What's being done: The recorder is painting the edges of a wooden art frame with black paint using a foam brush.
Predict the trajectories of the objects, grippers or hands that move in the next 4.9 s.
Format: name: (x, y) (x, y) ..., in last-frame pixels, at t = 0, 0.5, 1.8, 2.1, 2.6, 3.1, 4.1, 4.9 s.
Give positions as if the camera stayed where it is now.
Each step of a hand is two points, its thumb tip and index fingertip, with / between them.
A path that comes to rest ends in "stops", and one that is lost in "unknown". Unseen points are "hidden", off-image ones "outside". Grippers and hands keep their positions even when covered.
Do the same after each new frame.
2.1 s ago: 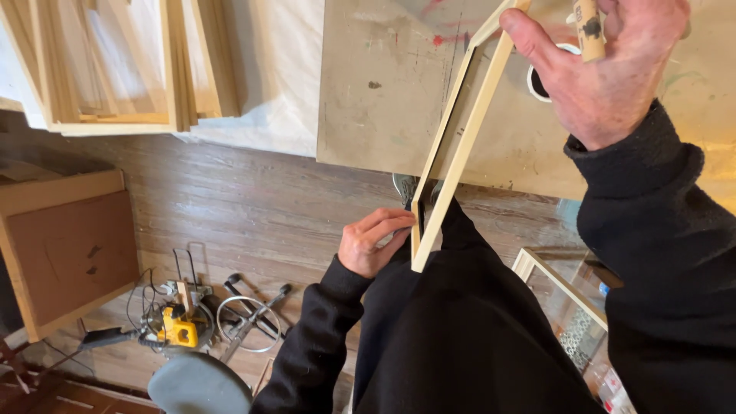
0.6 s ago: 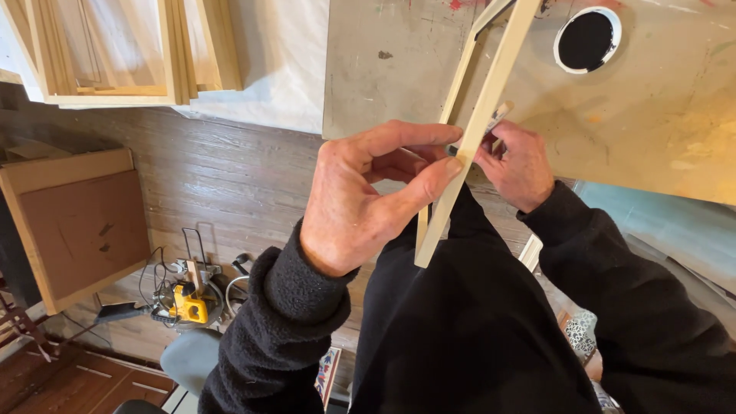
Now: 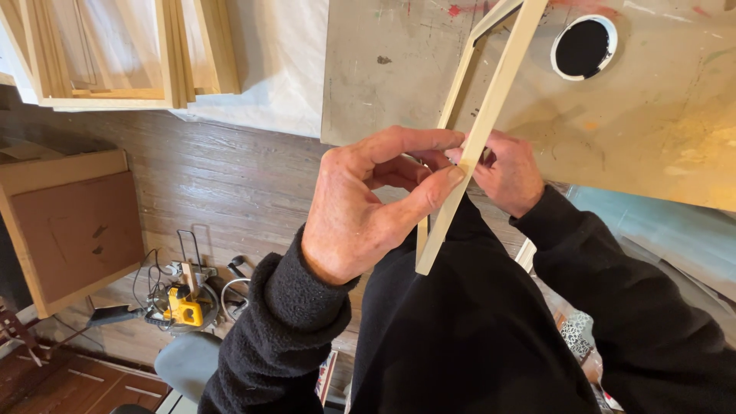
light wooden art frame: (477, 138) (479, 128) (480, 116) (477, 120) (479, 122) (477, 124) (461, 145) (483, 169)
black foam brush with wooden handle: (485, 155) (493, 138) (496, 69) (496, 65) (479, 107) (469, 143) (731, 20) (659, 1)
left hand: (452, 176)/(458, 136) (450, 175)/(453, 132) (448, 179)/(452, 139) (448, 178)/(450, 140) (445, 180)/(448, 143) (444, 179)/(449, 141) (440, 192)/(442, 164) (415, 268)/(420, 254)
right hand: (457, 153)/(462, 142) (466, 134)/(471, 124) (483, 100)/(493, 86) (484, 96)/(492, 80) (481, 131)/(479, 113) (487, 165)/(469, 148) (668, 103)/(709, 56) (555, 41)/outside

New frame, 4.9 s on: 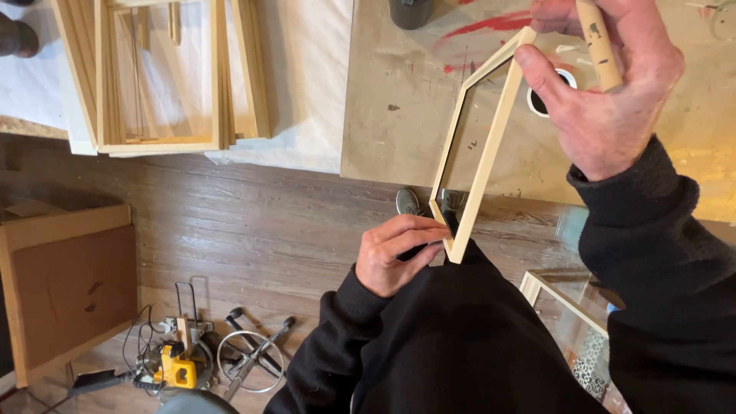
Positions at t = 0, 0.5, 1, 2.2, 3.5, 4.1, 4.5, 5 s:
black foam brush with wooden handle: (592, 23) (607, 88) (591, 81) (679, 123) (524, 229) (548, 172) (580, 61) outside
right hand: (533, 53)/(564, 7) (622, 73)/(624, 73) (596, 71)/(602, 76) (713, 100)/(692, 115) (517, 238)/(518, 214) (531, 180)/(537, 163) (584, 62)/(591, 45) outside

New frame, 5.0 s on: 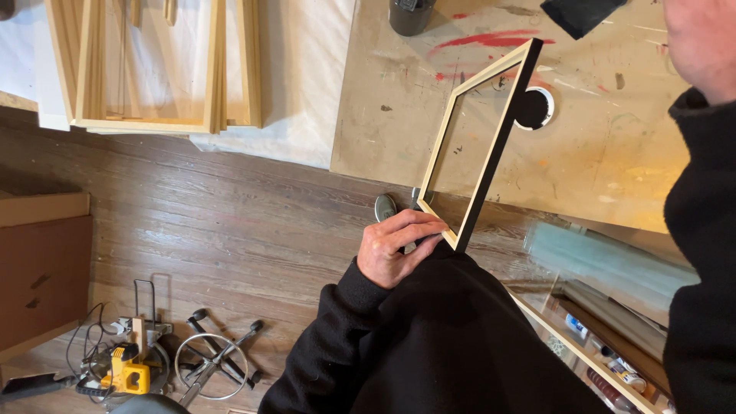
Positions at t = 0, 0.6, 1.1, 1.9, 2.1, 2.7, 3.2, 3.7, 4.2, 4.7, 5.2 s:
light wooden art frame: (498, 145) (499, 140) (498, 136) (500, 144) (530, 110) (486, 154) (497, 140) stops
black foam brush with wooden handle: (592, 9) (526, 208) (521, 205) hidden hidden (653, 97) (588, 68) (576, 80) (595, 180) (516, 224) (510, 217)
left hand: (439, 238)/(444, 226) (438, 233)/(443, 221) (439, 233)/(442, 220) (441, 236)/(446, 224) (461, 219)/(470, 203) (498, 106)/(501, 97) (501, 95)/(503, 88) (447, 244)/(451, 223) (449, 248)/(450, 233) stops
right hand: (678, 14)/(667, 4) (516, 223)/(519, 200) (511, 218)/(517, 196) unknown

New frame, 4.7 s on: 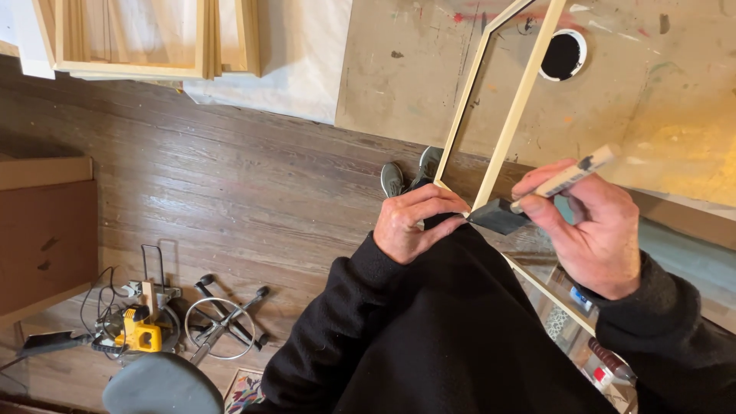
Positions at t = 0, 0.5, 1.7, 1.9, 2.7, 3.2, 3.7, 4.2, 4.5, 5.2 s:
black foam brush with wooden handle: (532, 199) (526, 191) (546, 150) (549, 166) (586, 84) outside (673, 76) (556, 199) (536, 194) (581, 74)
right hand: (526, 201)/(526, 187) (520, 195)/(520, 181) (538, 156)/(538, 144) (548, 158)/(545, 150) (581, 83)/(583, 78) outside (681, 55)/(679, 57) (552, 195)/(543, 187) (527, 200)/(523, 196) (578, 68)/(571, 68)

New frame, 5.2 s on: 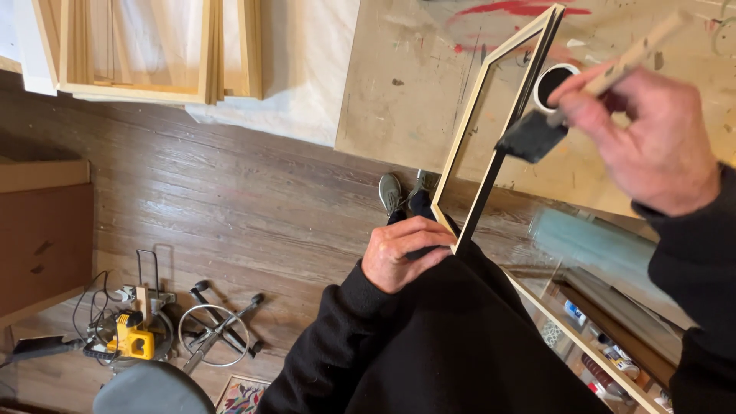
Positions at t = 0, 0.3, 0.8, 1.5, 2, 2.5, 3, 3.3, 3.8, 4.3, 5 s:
light wooden art frame: (507, 130) (507, 130) (504, 130) (504, 131) (505, 133) (509, 134) (505, 134) (511, 136) (512, 131) (509, 132) (489, 136)
black foam brush with wooden handle: (573, 106) (598, 31) (618, 49) (634, 12) outside outside (613, 28) (599, 65) (579, 156) (498, 301) (489, 340)
right hand: (570, 101)/(563, 99) (612, 8)/(605, 21) (643, 16)/(628, 34) (654, 14)/(639, 23) outside outside unknown

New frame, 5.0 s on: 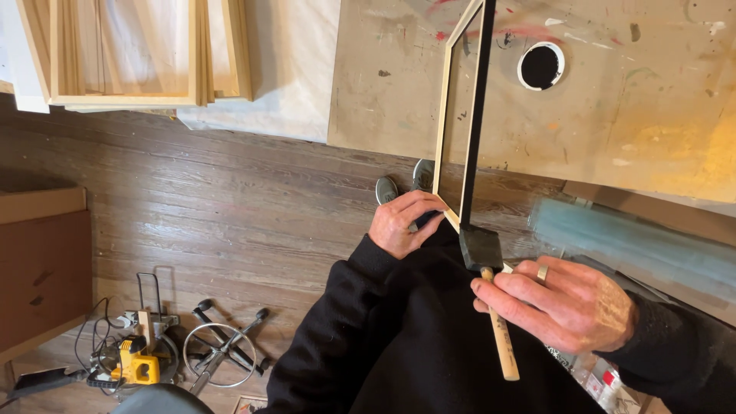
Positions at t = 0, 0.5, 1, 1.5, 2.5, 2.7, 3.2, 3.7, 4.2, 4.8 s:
light wooden art frame: (475, 113) (449, 163) (408, 193) (393, 191) (384, 160) (381, 160) (362, 176) (405, 176) (424, 167) (430, 165)
black foam brush with wooden handle: (492, 293) (699, 228) (619, 230) (569, 222) (464, 108) (469, 110) (646, 53) (571, 50) (572, 42) (592, 45)
left hand: (441, 215)/(442, 204) (444, 271)/(443, 254) (400, 203)/(394, 174) (369, 191)/(359, 167) (444, 209)/(422, 190) (439, 210)/(418, 194) (424, 260)/(410, 246) (443, 290)/(438, 275) (449, 285)/(444, 270) (448, 279)/(442, 266)
right hand: (488, 308)/(478, 281) (722, 279)/(723, 251) (554, 269)/(614, 235) (488, 271)/(564, 252) (406, 185)/(450, 147) (405, 186)/(458, 153) (638, 75)/(650, 44) (570, 42)/(575, 40) (574, 37)/(573, 37) (617, 32)/(603, 43)

